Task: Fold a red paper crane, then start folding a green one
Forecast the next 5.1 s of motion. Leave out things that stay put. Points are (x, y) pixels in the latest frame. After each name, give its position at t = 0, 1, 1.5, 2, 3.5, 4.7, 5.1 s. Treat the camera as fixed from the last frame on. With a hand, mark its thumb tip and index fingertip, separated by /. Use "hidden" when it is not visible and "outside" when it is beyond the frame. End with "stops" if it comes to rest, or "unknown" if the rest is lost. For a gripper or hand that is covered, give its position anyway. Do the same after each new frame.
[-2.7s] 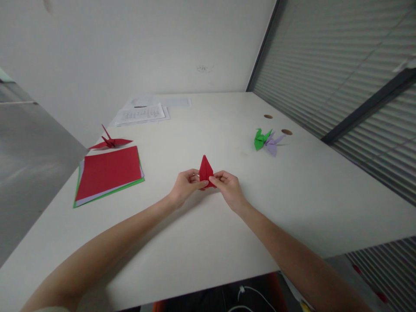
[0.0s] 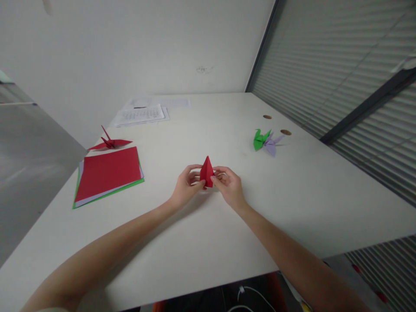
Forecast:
left hand: (208, 181)/(203, 168) (209, 185)/(206, 166) (210, 184)/(205, 168) (212, 185)/(207, 177) (205, 176)/(204, 173) (209, 181)/(204, 173) (210, 180)/(201, 165)
right hand: (211, 177)/(213, 170) (212, 176)/(214, 175) (209, 179)/(209, 178) (209, 179)/(209, 181) (213, 179)/(206, 178) (210, 177)/(213, 168) (210, 177)/(214, 168)

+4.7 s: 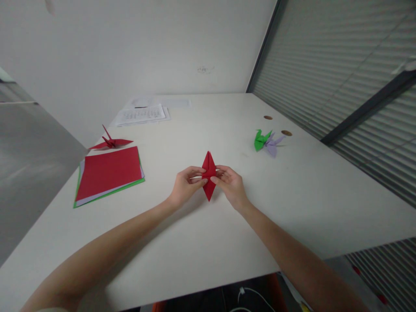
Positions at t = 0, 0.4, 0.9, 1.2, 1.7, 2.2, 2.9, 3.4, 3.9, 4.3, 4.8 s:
left hand: (209, 181)/(204, 173) (210, 180)/(201, 165) (211, 181)/(207, 174) (210, 180)/(206, 174) (209, 178)/(207, 174) (209, 179)/(206, 175) (210, 180)/(207, 178) (210, 180)/(206, 167) (210, 183)/(205, 166) (210, 183)/(205, 165) (210, 182)/(204, 177)
right hand: (211, 177)/(214, 168) (211, 177)/(214, 168) (210, 178)/(213, 168) (208, 180)/(209, 176) (210, 179)/(212, 180) (208, 179)/(212, 181) (210, 177)/(215, 180) (213, 177)/(214, 166) (213, 175)/(215, 167) (213, 175)/(217, 174) (212, 178)/(212, 173)

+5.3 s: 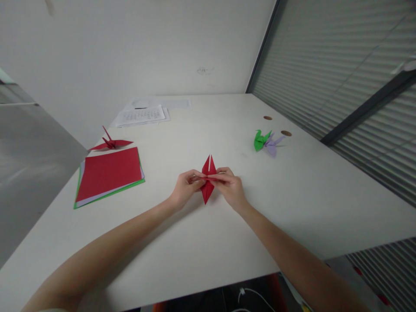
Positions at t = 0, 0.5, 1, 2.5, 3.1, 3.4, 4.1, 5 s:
right hand: (210, 180)/(208, 177) (213, 178)/(208, 178) (211, 178)/(215, 173) (209, 179)/(210, 179) (209, 179)/(213, 182) stops

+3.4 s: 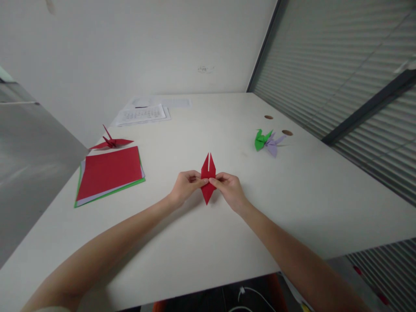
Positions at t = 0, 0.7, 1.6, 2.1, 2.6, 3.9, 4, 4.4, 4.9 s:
red origami crane: (208, 179) (208, 177) (209, 179) (209, 179) (209, 180) (205, 190) (205, 190) (206, 196) (201, 196)
left hand: (211, 180)/(206, 181) (212, 183)/(207, 182) (210, 180)/(205, 185) (210, 180)/(205, 184) (210, 180)/(205, 184) (213, 183)/(214, 184) (213, 183)/(213, 185) (214, 189)/(213, 190) (214, 184)/(212, 188)
right hand: (209, 179)/(213, 181) (209, 179)/(214, 182) (208, 179)/(213, 184) (208, 179)/(213, 184) (208, 180)/(213, 183) (215, 174)/(212, 174) (214, 175)/(212, 173) (214, 180)/(212, 170) (212, 182)/(216, 177)

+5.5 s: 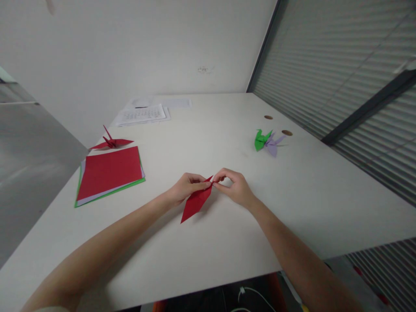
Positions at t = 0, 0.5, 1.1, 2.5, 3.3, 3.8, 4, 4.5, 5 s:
red origami crane: (198, 198) (199, 200) (197, 195) (196, 196) (197, 196) (210, 176) (209, 176) (213, 175) (208, 173)
left hand: (213, 184)/(210, 187) (213, 187)/(206, 189) (211, 179)/(207, 182) (210, 178)/(206, 181) (210, 175)/(206, 181) (200, 166)/(201, 170) (203, 169)/(207, 174) (208, 173)/(206, 170) (207, 178)/(208, 168)
right hand: (214, 182)/(214, 183) (212, 182)/(214, 186) (212, 181)/(210, 183) (209, 180)/(212, 184) (204, 189)/(207, 192) (216, 170)/(218, 175) (215, 171)/(217, 176) (219, 170)/(221, 173) (216, 170)/(211, 171)

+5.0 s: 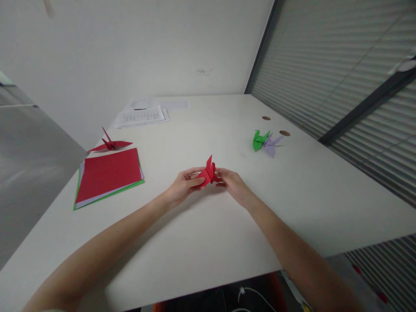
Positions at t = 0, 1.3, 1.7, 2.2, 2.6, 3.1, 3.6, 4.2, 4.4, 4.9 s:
red origami crane: (207, 173) (216, 182) (213, 185) (215, 183) (216, 181) (217, 182) (211, 168) (208, 177) stops
left hand: (207, 178)/(208, 169) (217, 188)/(214, 197) (217, 190)/(217, 195) (214, 186)/(214, 190) (214, 184)/(211, 193) (217, 192)/(213, 192) (204, 174)/(204, 171) (201, 181)/(205, 180) (201, 181)/(202, 180) (197, 181)/(202, 177)
right hand: (216, 170)/(211, 171) (219, 169)/(219, 171) (217, 171)/(215, 178) (217, 175)/(215, 176) (221, 172)/(219, 176) (220, 172)/(220, 176) (220, 173)/(218, 165) (213, 178)/(210, 178) stops

